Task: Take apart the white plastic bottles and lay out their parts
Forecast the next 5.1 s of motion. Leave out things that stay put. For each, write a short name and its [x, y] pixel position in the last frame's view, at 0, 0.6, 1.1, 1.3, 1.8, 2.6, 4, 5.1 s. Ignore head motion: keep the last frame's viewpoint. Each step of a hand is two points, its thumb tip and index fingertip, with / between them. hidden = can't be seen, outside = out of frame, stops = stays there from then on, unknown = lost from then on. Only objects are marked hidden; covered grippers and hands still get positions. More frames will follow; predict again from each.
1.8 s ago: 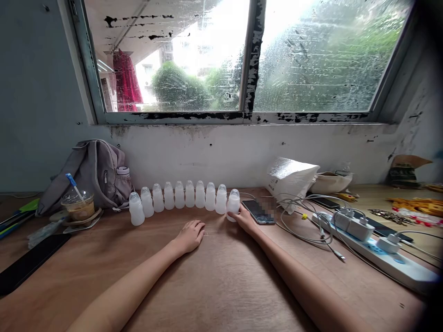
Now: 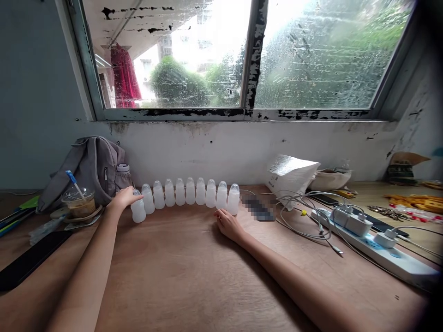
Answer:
white plastic baby bottle: [138, 207] [206, 212] [208, 220] [207, 220] [203, 220] [207, 217] [212, 213] [209, 212]
left hand: [144, 196]/[135, 193] [196, 203]/[194, 201] [192, 209]/[190, 218] [190, 208]/[188, 217] [188, 208]/[182, 218] [191, 206]/[192, 217] [191, 207]/[190, 221] [201, 200]/[201, 193]
right hand: [220, 218]/[214, 217] [209, 221]/[213, 205] [208, 224]/[211, 216] [207, 226]/[208, 215] [210, 227]/[204, 220] [216, 210]/[214, 211] [221, 207]/[218, 207] [211, 209]/[204, 212]

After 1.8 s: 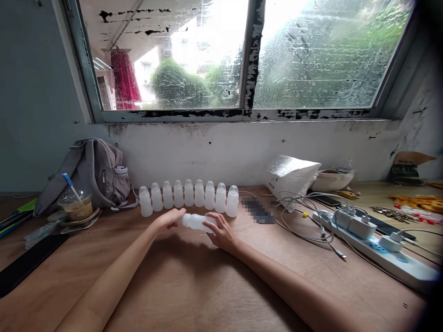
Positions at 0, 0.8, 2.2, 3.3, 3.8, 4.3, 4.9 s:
white plastic baby bottle: [201, 223] [205, 220] [210, 215] [206, 215] [202, 219] [135, 203] [134, 212]
white screw ring: hidden hidden [192, 218] [194, 227] stops
left hand: [186, 210]/[180, 221] [188, 208]/[190, 220] [188, 210]/[188, 224] [197, 203]/[198, 195] [206, 217]/[205, 208] [140, 199]/[136, 189] [137, 209]/[134, 199]
right hand: [208, 230]/[201, 223] [214, 212]/[212, 213] [219, 209]/[216, 210] [208, 212]/[202, 215] [202, 215]/[194, 222] [202, 218]/[198, 228] [201, 219]/[197, 230]

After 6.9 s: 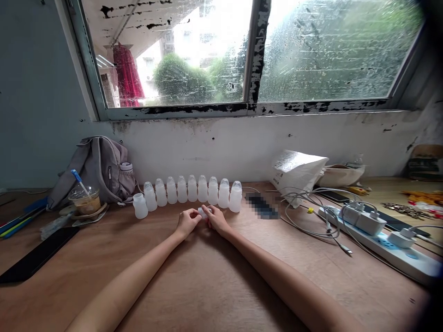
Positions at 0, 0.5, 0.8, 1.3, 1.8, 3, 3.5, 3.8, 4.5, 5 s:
right hand: [203, 206]/[204, 213] [204, 207]/[207, 215] [204, 208]/[206, 216] [204, 208]/[206, 216] [202, 215]/[202, 205] [203, 213]/[202, 208] [201, 214]/[199, 209] [202, 216]/[199, 209] [202, 214]/[200, 207] [199, 217]/[198, 209]

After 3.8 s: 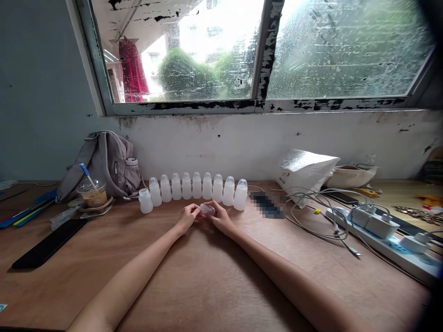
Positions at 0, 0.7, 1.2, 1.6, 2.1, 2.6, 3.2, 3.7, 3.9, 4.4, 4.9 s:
clear dome bottle cap: [208, 210] [208, 210] [208, 212] [208, 211] [211, 205] [209, 207] [202, 208] [170, 205] [166, 210] stops
white screw ring: [204, 210] [203, 210] [203, 211] [203, 210] [197, 208] [197, 213] [199, 221] [196, 220] [199, 221] [191, 224] [193, 228]
clear silicone nipple: hidden hidden hidden hidden [196, 210] [198, 215] [200, 222] [198, 221] [200, 221] [195, 224] [196, 227]
left hand: [203, 207]/[203, 211] [202, 207]/[203, 209] [202, 207]/[203, 211] [202, 206]/[203, 210] [194, 202]/[195, 208] [196, 206]/[197, 213] [203, 211]/[203, 202] [172, 206]/[170, 197] [166, 210]/[165, 201] [192, 229]/[195, 218] [193, 234]/[191, 230]
right hand: [207, 213]/[204, 206] [207, 211]/[205, 204] [204, 214]/[203, 206] [205, 212]/[204, 204] [209, 210]/[211, 200] [209, 212]/[210, 201] [208, 213]/[202, 202] [201, 222]/[196, 211] [202, 220]/[200, 216] [198, 228]/[195, 222] [199, 232]/[197, 229]

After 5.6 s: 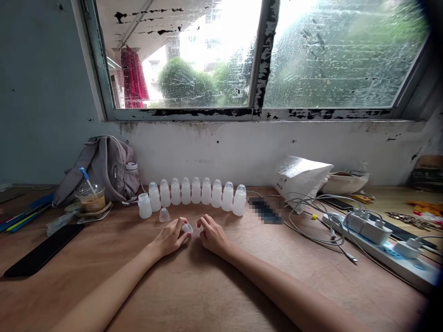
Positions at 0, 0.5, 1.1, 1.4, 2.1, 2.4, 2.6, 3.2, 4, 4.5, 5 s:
white plastic baby bottle: [154, 196] [154, 196] [154, 196] [154, 196] [155, 195] [173, 198] [188, 225] [193, 232] [215, 235] [245, 205] [236, 212]
white screw ring: [187, 229] [189, 223] [195, 221] stops
clear silicone nipple: [201, 228] [222, 214] [225, 214] [224, 214] hidden hidden hidden [223, 218] stops
clear dome bottle cap: hidden hidden hidden hidden [154, 182] [171, 182] [187, 209] [179, 223] [196, 242] [182, 224] [181, 224]
left hand: [188, 234]/[190, 223] [186, 230]/[186, 229] [189, 234]/[196, 226] [186, 228]/[189, 217] [157, 184]/[156, 178] [170, 187]/[172, 176] [184, 212]/[190, 199] [186, 223]/[184, 217] [204, 251]/[203, 233] [192, 230]/[184, 222] [183, 229]/[183, 218]
right hand: [206, 232]/[198, 228] [224, 216]/[220, 215] [228, 218]/[223, 216] [227, 217]/[223, 214] [227, 218]/[222, 214] [227, 216]/[222, 211] [226, 216]/[221, 210] [194, 241]/[193, 222] [218, 229]/[220, 225] [250, 200]/[250, 201] unknown

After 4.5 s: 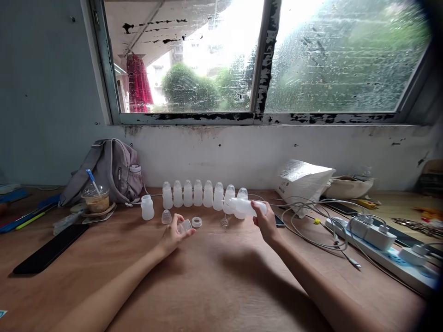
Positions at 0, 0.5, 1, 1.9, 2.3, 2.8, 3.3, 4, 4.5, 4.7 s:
white plastic baby bottle: [246, 208] [238, 215] [229, 222] [228, 223] [227, 223] [202, 234] [200, 245] [197, 249] [200, 255] [200, 251]
clear dome bottle cap: [184, 226] [183, 226] [184, 228] [175, 219] stops
left hand: [193, 232]/[186, 224] [184, 231]/[185, 220] [186, 234]/[185, 221] [176, 220]/[178, 212] [175, 220]/[176, 210] [204, 240]/[207, 230] [204, 243]/[207, 242] [195, 239]/[209, 258] [203, 245]/[211, 246] [201, 242]/[208, 244]

